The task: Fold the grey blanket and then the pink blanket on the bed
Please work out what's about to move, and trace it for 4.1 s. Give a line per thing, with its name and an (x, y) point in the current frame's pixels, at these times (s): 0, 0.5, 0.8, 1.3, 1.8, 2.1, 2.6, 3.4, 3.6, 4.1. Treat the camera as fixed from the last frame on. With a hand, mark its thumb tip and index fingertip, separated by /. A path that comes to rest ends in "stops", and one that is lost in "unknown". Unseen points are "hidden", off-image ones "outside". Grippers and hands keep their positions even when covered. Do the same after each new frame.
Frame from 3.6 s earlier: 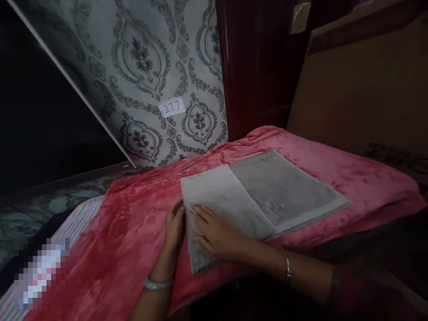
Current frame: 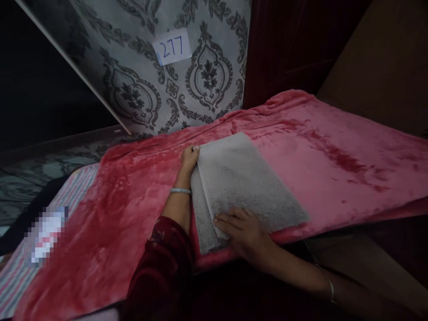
left hand: (197, 146)/(198, 151) (198, 147)/(197, 152) (197, 147)/(196, 152) (224, 157)/(227, 149) (218, 158)/(220, 154) (251, 233)/(260, 210) (248, 233)/(260, 206) (238, 239)/(251, 213) (238, 239)/(250, 213) (240, 243)/(252, 216)
right hand: (230, 227)/(212, 222) (226, 231)/(207, 221) (216, 244)/(204, 227) (224, 209)/(210, 190) (234, 193)/(222, 189) (231, 180)/(217, 174) (217, 146)/(212, 141) (195, 161)/(187, 155) (193, 154)/(188, 149) (194, 184)/(184, 179)

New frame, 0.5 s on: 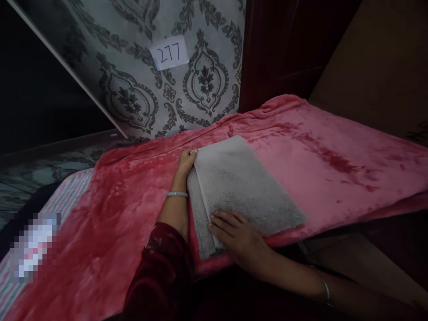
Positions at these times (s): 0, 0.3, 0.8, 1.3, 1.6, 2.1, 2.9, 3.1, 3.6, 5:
left hand: (196, 151)/(195, 156) (195, 152)/(194, 156) (222, 161)/(225, 153) (216, 162)/(218, 158) (251, 237)/(259, 213) (248, 237)/(259, 209) (239, 244)/(251, 217) (238, 244)/(250, 217) (241, 247)/(252, 220) (285, 230)/(297, 214)
right hand: (226, 236)/(206, 226) (216, 250)/(204, 232) (223, 213)/(209, 194) (233, 197)/(221, 193) (229, 183)/(215, 178) (215, 150)/(209, 145) (193, 165)/(185, 159) (191, 158)/(186, 153) (193, 188)/(182, 183) (226, 158)/(217, 149)

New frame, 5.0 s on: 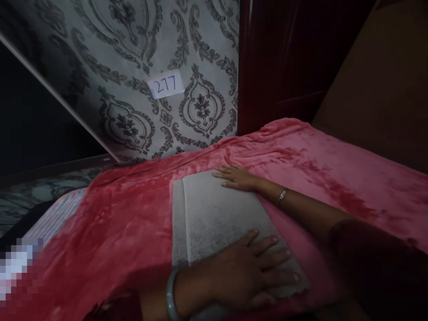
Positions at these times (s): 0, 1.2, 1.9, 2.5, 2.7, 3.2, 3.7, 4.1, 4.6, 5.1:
left hand: (283, 309)/(300, 282) (217, 200)/(221, 187) (203, 200)/(211, 193) outside/(251, 306) outside/(250, 306) outside/(248, 311) (280, 314)/(300, 287) (280, 317)/(302, 289) (177, 194)/(175, 193) unknown
right hand: (221, 187)/(213, 175) (221, 292)/(198, 261) (223, 228)/(210, 210) (199, 220)/(187, 207) (192, 201)/(184, 191) (198, 184)/(191, 173) (227, 213)/(214, 198) (221, 173)/(216, 166) (244, 178)/(245, 173) (228, 172)/(231, 170)

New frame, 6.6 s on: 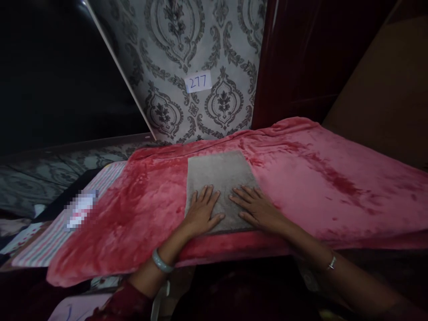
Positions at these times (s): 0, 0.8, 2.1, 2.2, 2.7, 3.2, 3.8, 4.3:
right hand: (238, 214)/(228, 198) (224, 197)/(213, 187) (235, 195)/(221, 189) (234, 187)/(224, 183) (240, 234)/(223, 211) (248, 196)/(234, 192) (213, 186)/(205, 176) (201, 230)/(184, 217)

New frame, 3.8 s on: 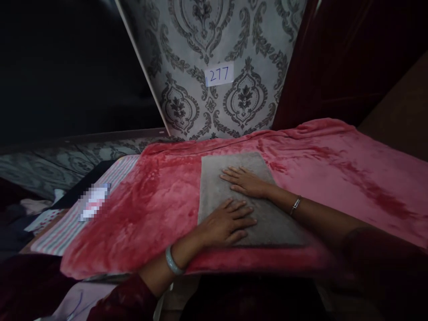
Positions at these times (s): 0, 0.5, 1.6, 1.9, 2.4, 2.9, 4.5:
grey towel-like blanket: (242, 194) (242, 194) (242, 194) (242, 194) (242, 194) (242, 194) (233, 185)
left hand: (248, 236)/(258, 223) (191, 179)/(198, 173) (212, 172)/(217, 167) (228, 164)/(236, 161) (239, 174)/(245, 168) (201, 173)/(199, 170) unknown
right hand: (228, 188)/(219, 177) (219, 241)/(198, 223) (217, 243)/(197, 224) (237, 208)/(225, 193) (246, 263)/(222, 235) (291, 196)/(285, 185) (268, 163)/(261, 167)

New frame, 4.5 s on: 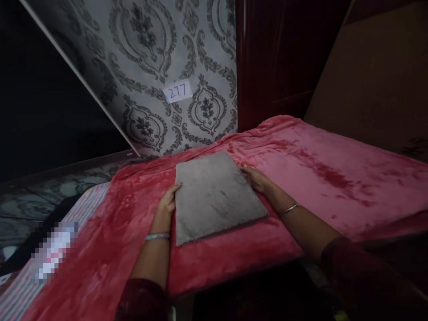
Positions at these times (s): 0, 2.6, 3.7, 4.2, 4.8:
grey towel-like blanket: (213, 194) outside hidden hidden hidden

